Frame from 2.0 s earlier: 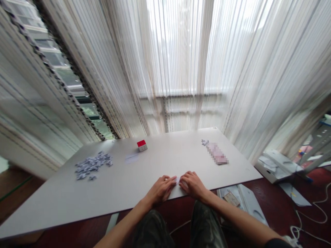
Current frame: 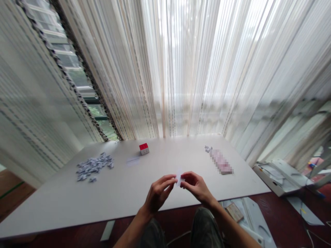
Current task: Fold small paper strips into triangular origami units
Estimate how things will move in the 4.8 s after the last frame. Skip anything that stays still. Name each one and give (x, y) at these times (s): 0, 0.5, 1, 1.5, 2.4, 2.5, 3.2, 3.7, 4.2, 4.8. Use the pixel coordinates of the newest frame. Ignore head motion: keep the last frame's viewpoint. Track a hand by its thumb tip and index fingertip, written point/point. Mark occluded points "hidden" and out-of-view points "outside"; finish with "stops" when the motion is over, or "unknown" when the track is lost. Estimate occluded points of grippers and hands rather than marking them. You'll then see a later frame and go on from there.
small white folded paper: (179, 180) (178, 176) (176, 182) (177, 196) (178, 195) (178, 194) (178, 194) (180, 196) (180, 193) (179, 191)
left hand: (174, 186)/(178, 181) (176, 183)/(177, 178) (179, 189)/(180, 178) (178, 190)/(182, 193) (179, 190)/(180, 189) (178, 190)/(180, 189) (179, 189)/(179, 186) (180, 189)/(182, 190) (181, 190)/(180, 183) (175, 186)/(177, 183)
right hand: (183, 183)/(181, 177) (183, 184)/(181, 179) (182, 181)/(179, 179) (183, 185)/(180, 184) (183, 189)/(180, 187) (183, 190)/(180, 187) (186, 181)/(183, 188) (183, 185)/(181, 188) (183, 181)/(182, 186) (182, 186)/(179, 183)

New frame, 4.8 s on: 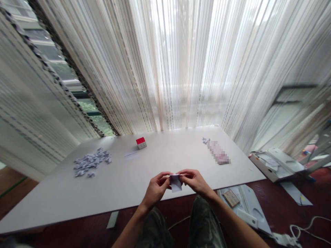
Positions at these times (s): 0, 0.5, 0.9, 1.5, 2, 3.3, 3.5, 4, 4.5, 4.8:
small white folded paper: (176, 183) (175, 176) (174, 173) (173, 174) (177, 177) (177, 186) (178, 187) stops
left hand: (172, 178)/(174, 175) (171, 178)/(173, 175) (173, 180)/(173, 175) (173, 180)/(174, 175) (173, 182)/(177, 176) (178, 183)/(180, 179) (178, 182)/(180, 180) (176, 179)/(178, 179) (178, 183)/(179, 179) (179, 184)/(179, 183)
right hand: (180, 178)/(176, 175) (182, 181)/(178, 175) (179, 181)/(177, 175) (180, 181)/(178, 178) (180, 181)/(178, 179) (179, 180)/(179, 180) (179, 180)/(179, 178) (181, 179)/(179, 181) (180, 181)/(178, 183) (179, 183)/(178, 184)

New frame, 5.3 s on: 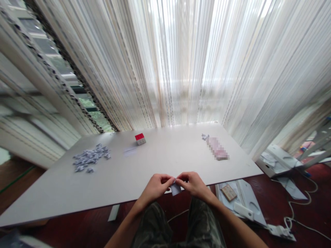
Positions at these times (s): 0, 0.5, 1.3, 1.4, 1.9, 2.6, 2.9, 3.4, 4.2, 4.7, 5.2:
small white folded paper: (176, 187) (176, 188) (176, 185) (176, 185) (177, 189) (176, 186) (171, 169) (173, 171) (173, 171) (172, 171) (173, 174)
left hand: (175, 179)/(177, 182) (175, 180)/(178, 181) (176, 181)/(180, 180) (176, 182)/(180, 180) (176, 180)/(178, 183) (176, 180)/(177, 180) (168, 168)/(168, 167) (173, 172)/(172, 172) (167, 169)/(170, 165) (170, 174)/(169, 162) (171, 178)/(172, 172)
right hand: (177, 181)/(175, 183) (177, 182)/(175, 184) (180, 180)/(178, 183) (180, 181)/(178, 183) (178, 182)/(176, 183) (178, 180)/(177, 181) (176, 171)/(175, 169) (176, 168)/(176, 170) (180, 171)/(176, 170) (178, 174)/(176, 170) (177, 178)/(175, 172)

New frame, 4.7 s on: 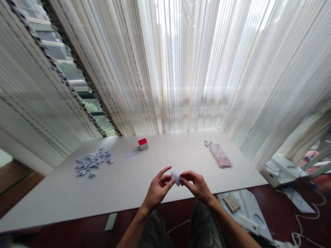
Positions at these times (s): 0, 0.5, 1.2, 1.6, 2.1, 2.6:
small white folded paper: (176, 178) (177, 181) (177, 180) (180, 189) (180, 190) (180, 186)
left hand: (174, 181)/(173, 169) (175, 185)/(176, 179) (175, 182)/(178, 181) (176, 190)/(179, 185) (177, 189)/(180, 188) (178, 183)/(181, 184)
right hand: (182, 182)/(180, 177) (182, 185)/(180, 180) (183, 182)/(181, 181) (185, 187)/(179, 183) (187, 187)/(181, 181) (183, 180)/(181, 185)

